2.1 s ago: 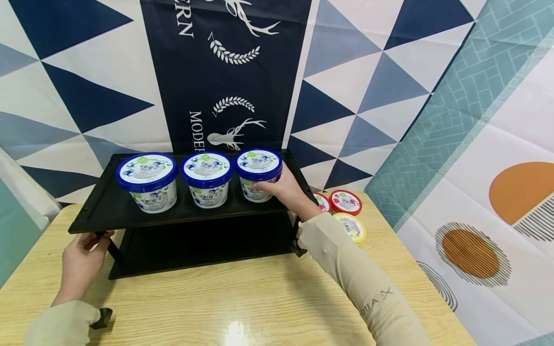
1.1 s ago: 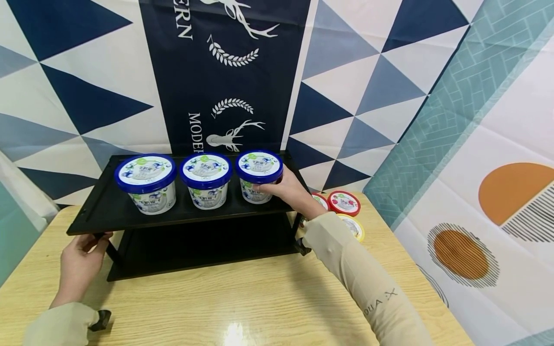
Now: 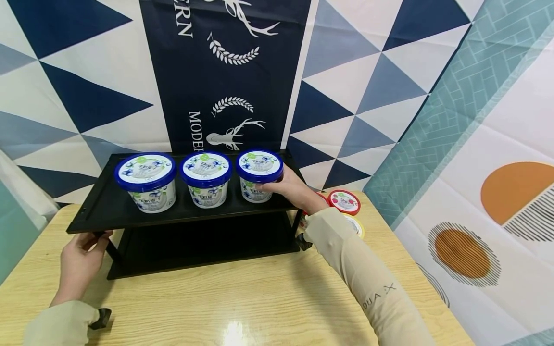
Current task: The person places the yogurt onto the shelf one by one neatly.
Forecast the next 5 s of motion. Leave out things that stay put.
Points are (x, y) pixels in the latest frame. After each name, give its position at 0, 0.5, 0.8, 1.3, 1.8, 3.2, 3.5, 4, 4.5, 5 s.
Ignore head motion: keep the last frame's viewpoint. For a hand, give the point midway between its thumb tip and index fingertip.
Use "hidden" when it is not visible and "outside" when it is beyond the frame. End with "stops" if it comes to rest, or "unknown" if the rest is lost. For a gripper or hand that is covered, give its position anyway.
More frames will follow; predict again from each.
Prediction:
right hand: (269, 172) (269, 173) (270, 173) (284, 169) (304, 169) (358, 198) (368, 206) (376, 222) (373, 232) (368, 236)

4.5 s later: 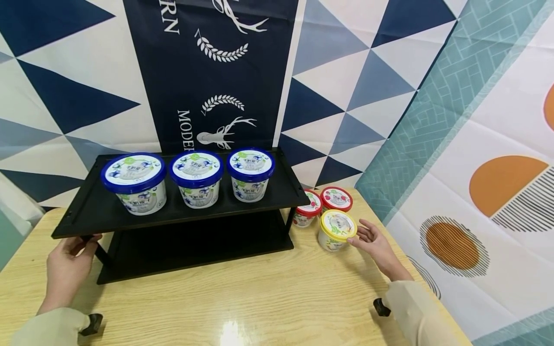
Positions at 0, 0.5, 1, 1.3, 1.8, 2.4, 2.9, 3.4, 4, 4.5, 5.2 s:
right hand: (365, 228) (361, 232) (356, 234) (355, 234) (350, 234) (348, 232) (346, 230) (344, 230) (342, 228) stops

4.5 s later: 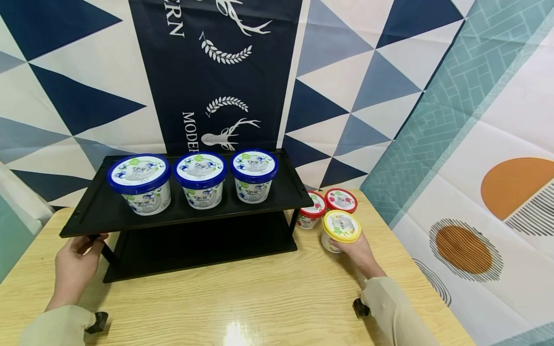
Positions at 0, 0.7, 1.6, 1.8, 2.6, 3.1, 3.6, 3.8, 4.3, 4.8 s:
yogurt tub with yellow lid: (340, 232) (337, 230) (326, 234) (322, 236) (309, 241) (301, 244) (294, 244) (291, 244) (285, 241) (277, 241)
right hand: (347, 229) (344, 228) (333, 234) (329, 235) (316, 239) (309, 242) (302, 243) (300, 242) (293, 239) (284, 238)

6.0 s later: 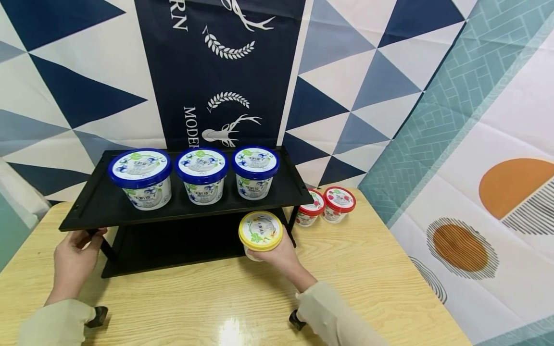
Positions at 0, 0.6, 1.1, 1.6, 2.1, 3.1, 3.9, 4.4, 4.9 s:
yogurt tub with yellow lid: (261, 235) (252, 235) (241, 234) (236, 234) (233, 233) (221, 233) (210, 233) (204, 233) (199, 234)
right hand: (269, 234) (259, 234) (249, 233) (244, 233) (241, 232) (229, 231) (218, 230) (212, 231) (206, 232)

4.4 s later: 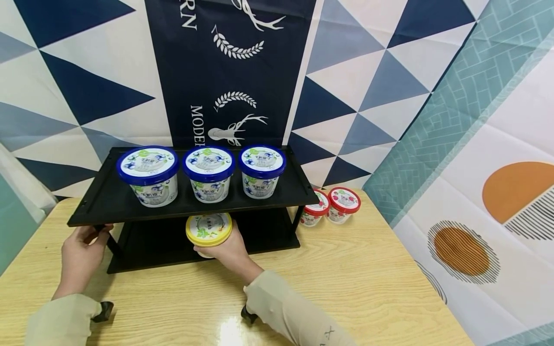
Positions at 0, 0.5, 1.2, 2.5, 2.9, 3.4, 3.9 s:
yogurt tub with yellow lid: (209, 232) (204, 232) (197, 233) (180, 234) (177, 233) (174, 232) (172, 231)
right hand: (217, 229) (211, 231) (206, 230) (189, 231) unknown

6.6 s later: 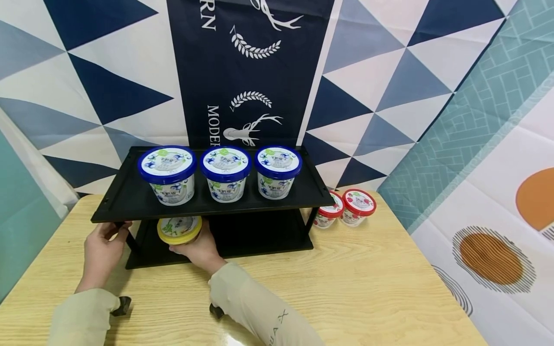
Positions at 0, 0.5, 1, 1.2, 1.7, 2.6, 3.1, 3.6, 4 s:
right hand: (192, 230) (192, 232) (197, 233) (205, 231) (232, 223) (271, 222) (299, 226) (329, 228) (347, 224)

